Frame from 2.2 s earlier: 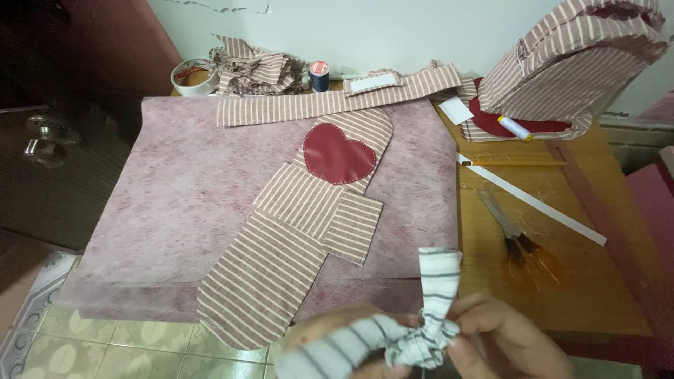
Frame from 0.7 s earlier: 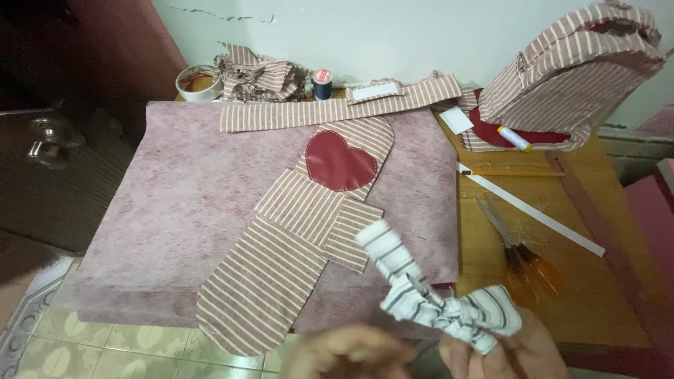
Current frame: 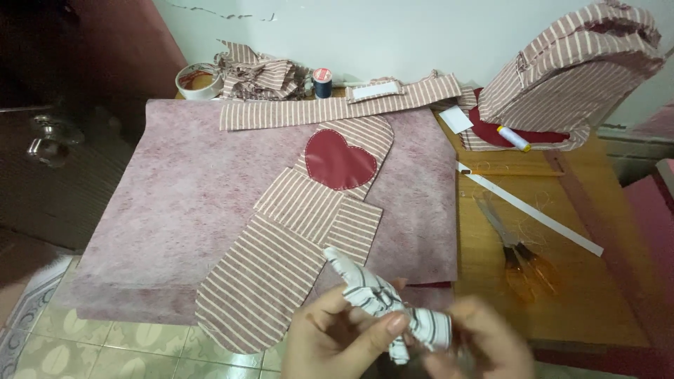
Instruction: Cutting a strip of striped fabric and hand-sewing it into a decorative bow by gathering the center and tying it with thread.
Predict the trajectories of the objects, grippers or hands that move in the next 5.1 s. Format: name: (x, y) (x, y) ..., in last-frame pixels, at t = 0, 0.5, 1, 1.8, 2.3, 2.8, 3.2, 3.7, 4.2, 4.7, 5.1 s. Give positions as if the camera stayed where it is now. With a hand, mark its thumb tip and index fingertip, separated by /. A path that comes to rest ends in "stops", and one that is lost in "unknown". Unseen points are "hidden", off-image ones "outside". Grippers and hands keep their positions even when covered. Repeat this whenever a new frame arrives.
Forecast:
white fabric strip with dark stripes: (396, 314) (414, 323) (423, 335) (439, 356) (428, 359) (433, 359) (433, 366) (434, 359) (389, 356) (421, 338) (420, 332)
left hand: (404, 323)/(400, 295) (410, 369)/(422, 305) (405, 378)/(427, 327) (426, 351)/(422, 325) (404, 341)/(398, 336) (429, 367)/(409, 347) (427, 369)/(423, 353) (435, 375)/(426, 348) (361, 339)/(363, 322) (387, 305)/(383, 277) (416, 325)/(411, 314)
right hand: (419, 345)/(422, 310) (457, 362)/(450, 339) (455, 377)/(473, 340) (427, 378)/(427, 330) outside/(434, 341) (440, 378)/(428, 341) (436, 362)/(425, 357) (433, 355)/(443, 368) (446, 343)/(473, 367) (425, 354)/(427, 328) (444, 327)/(445, 329)

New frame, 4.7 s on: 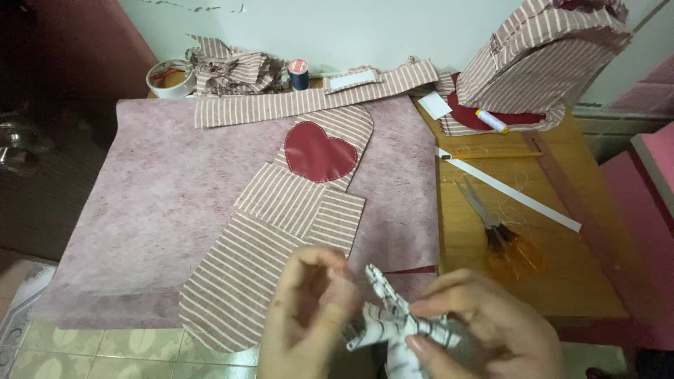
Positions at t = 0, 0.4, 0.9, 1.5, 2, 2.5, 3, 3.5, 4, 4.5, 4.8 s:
white fabric strip with dark stripes: (401, 326) (399, 321) (382, 319) (402, 336) (399, 320) (399, 320) (400, 321) (397, 324) (412, 325) stops
left hand: (364, 296)/(360, 269) (394, 314)/(389, 303) (376, 301)/(367, 303) (404, 343)/(404, 306) (400, 329)/(387, 315) (408, 336)/(374, 335) (403, 327)/(373, 332) (412, 333)/(382, 332) (424, 328)/(396, 333) (417, 328)/(408, 320) (415, 326)/(407, 314)
right hand: (406, 342)/(406, 316) (423, 314)/(425, 316) (421, 311)/(413, 309) (431, 308)/(420, 323) (413, 330)/(400, 323) (420, 316)/(417, 306) (425, 303)/(420, 302) (423, 309)/(417, 299) (440, 309)/(440, 316) (440, 321)/(434, 274) (434, 321)/(413, 286)

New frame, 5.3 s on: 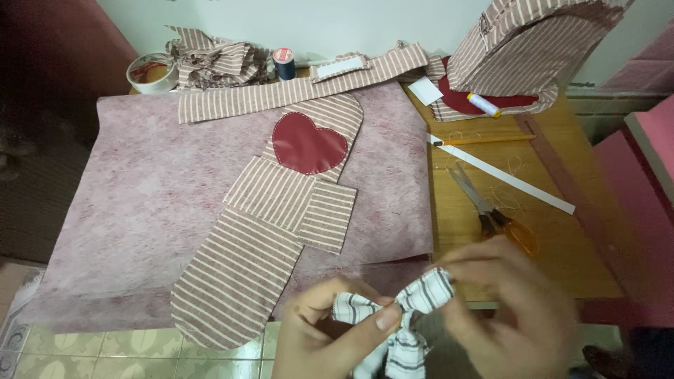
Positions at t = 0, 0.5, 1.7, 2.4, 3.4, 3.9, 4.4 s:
white fabric strip with dark stripes: (405, 314) (404, 300) (403, 292) (394, 282) (404, 279) (408, 284) (397, 293)
left hand: (400, 313)/(392, 310) (400, 303)/(392, 297) (373, 329)/(366, 318) (384, 270)/(376, 274) (389, 318)/(368, 349) (401, 295)/(391, 285) (418, 294)/(405, 294)
right hand: (443, 290)/(441, 274) (416, 318)/(424, 305) (401, 303)/(402, 294) (393, 292)/(396, 276) (408, 273)/(405, 262) (422, 278)/(415, 268) (430, 262)/(432, 271)

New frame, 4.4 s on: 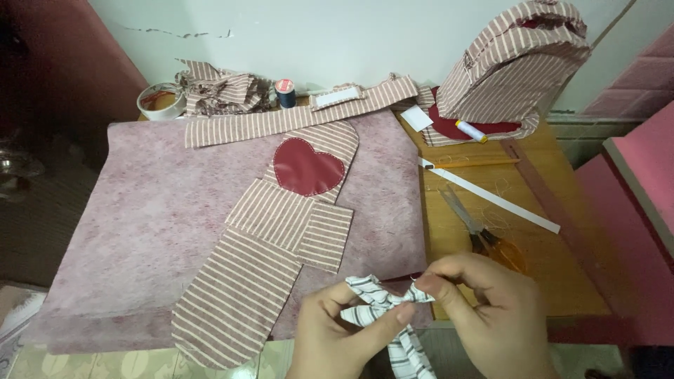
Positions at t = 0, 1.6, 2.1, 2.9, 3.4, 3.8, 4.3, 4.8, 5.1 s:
white fabric strip with dark stripes: (392, 307) (385, 286) (367, 270) (352, 252) (355, 256) (384, 254) (337, 249) (320, 245) (332, 241)
left hand: (411, 308)/(400, 309) (373, 275)/(364, 294) (366, 266)/(361, 265) (335, 258)/(307, 225) (297, 228)/(303, 230) (250, 218)/(257, 219) (205, 247)/(207, 233) (237, 283)/(234, 252) (219, 261)/(227, 254)
right hand: (422, 278)/(424, 287) (398, 291)/(395, 279) (389, 265)/(394, 274) (370, 267)/(373, 249) unknown

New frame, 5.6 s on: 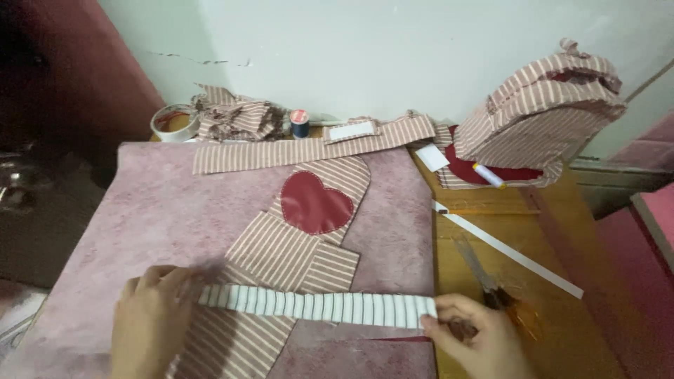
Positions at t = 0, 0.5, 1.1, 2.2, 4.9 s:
white fabric strip with dark stripes: (314, 306) (277, 305) (274, 299) (273, 301) (295, 325)
sewing needle with pale thread: hidden hidden (461, 192) (472, 200) (481, 326)
left hand: (199, 293)/(201, 275) (337, 295)/(341, 285) (336, 289)/(341, 287) (333, 296)/(340, 290) outside
right hand: (424, 324)/(427, 311) (512, 240)/(510, 238) (456, 198)/(460, 198) (474, 204)/(472, 209) unknown

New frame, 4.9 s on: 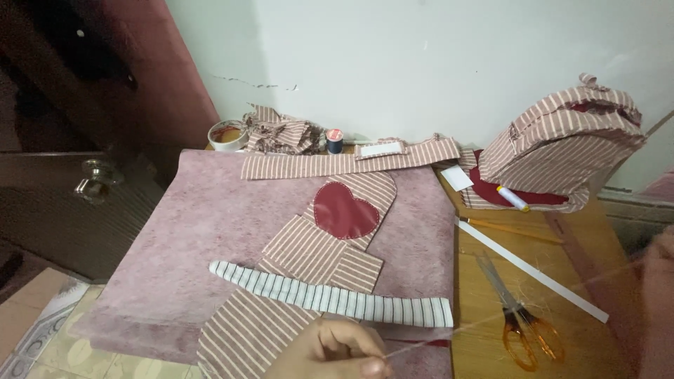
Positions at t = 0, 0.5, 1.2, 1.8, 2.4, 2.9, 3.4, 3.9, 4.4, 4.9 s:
white fabric strip with dark stripes: (331, 300) (325, 300) (323, 300) (327, 300) (325, 300) (326, 300) (331, 304) (333, 312) (336, 316) (333, 319)
sewing needle with pale thread: (495, 314) (473, 320) (455, 325) (456, 320) (440, 343) (443, 342) (448, 342) (449, 351) (451, 348) (430, 343)
left hand: (388, 372)/(390, 370) (417, 318)/(413, 310) (416, 319)/(416, 305) (425, 334)/(418, 325) (430, 339)/(428, 330) (427, 337)/(426, 329) (438, 353)/(433, 346) (440, 346)/(439, 330) (446, 347)/(441, 342) (435, 347)/(433, 345)

